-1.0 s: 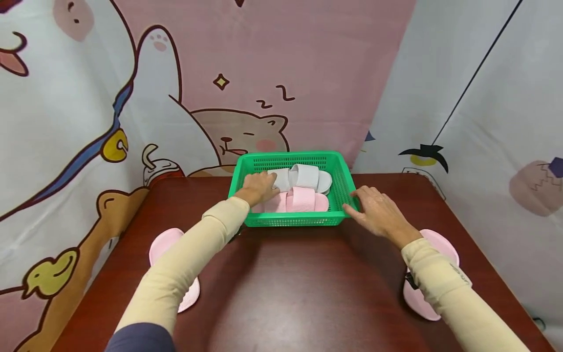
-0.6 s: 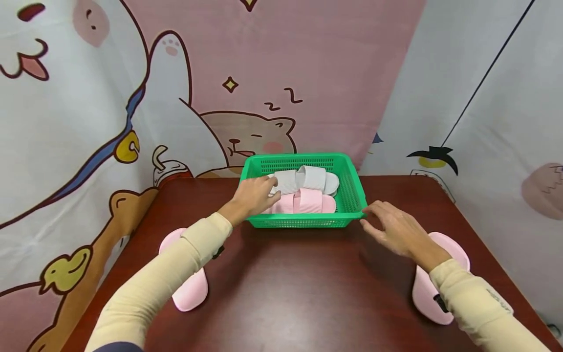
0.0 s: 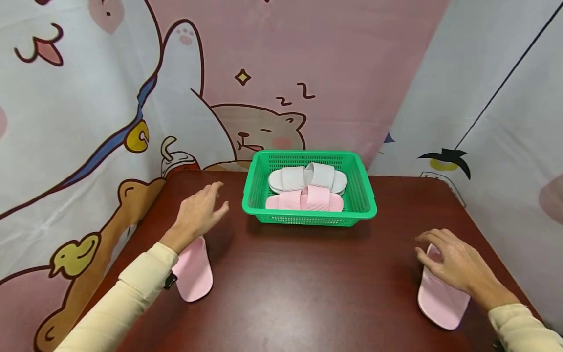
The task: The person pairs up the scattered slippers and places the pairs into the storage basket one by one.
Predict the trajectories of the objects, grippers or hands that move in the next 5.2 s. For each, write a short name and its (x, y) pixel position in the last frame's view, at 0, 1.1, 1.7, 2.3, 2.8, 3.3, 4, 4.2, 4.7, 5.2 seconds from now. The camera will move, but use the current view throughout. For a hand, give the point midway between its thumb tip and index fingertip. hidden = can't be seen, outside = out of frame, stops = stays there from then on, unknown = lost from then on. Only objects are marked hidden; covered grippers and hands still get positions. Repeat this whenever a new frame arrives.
pink slide slipper: (190, 264) (190, 264) (205, 255) (204, 256) (224, 254) (249, 260) (282, 263) (287, 266) (294, 264) (302, 264)
pink slide slipper: (444, 286) (444, 286) (427, 275) (427, 276) (409, 270) (382, 273) (348, 267) (340, 267) (333, 265) (330, 264)
left hand: (231, 193) (197, 235) (200, 240) (200, 248) (215, 251) (239, 255) (272, 260) (281, 262) (294, 261) (302, 264)
right hand: (424, 248) (453, 257) (445, 261) (442, 272) (426, 271) (402, 271) (368, 266) (359, 265) (352, 263) (344, 263)

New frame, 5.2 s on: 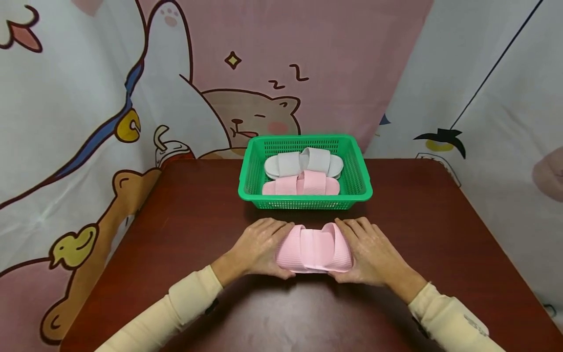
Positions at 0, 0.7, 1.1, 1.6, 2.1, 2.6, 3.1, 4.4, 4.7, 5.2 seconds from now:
pink slide slipper: (298, 249) (301, 254) (304, 255) (304, 255) (300, 250) (294, 244) (294, 219) (291, 157) stops
pink slide slipper: (325, 248) (322, 252) (323, 253) (326, 252) (323, 246) (319, 239) (320, 212) (308, 150) stops
left hand: (299, 249) (305, 255) (309, 254) (306, 257) (302, 251) (297, 244) (297, 219) (294, 158) stops
right hand: (340, 247) (331, 248) (330, 245) (331, 243) (356, 194) (367, 186) stops

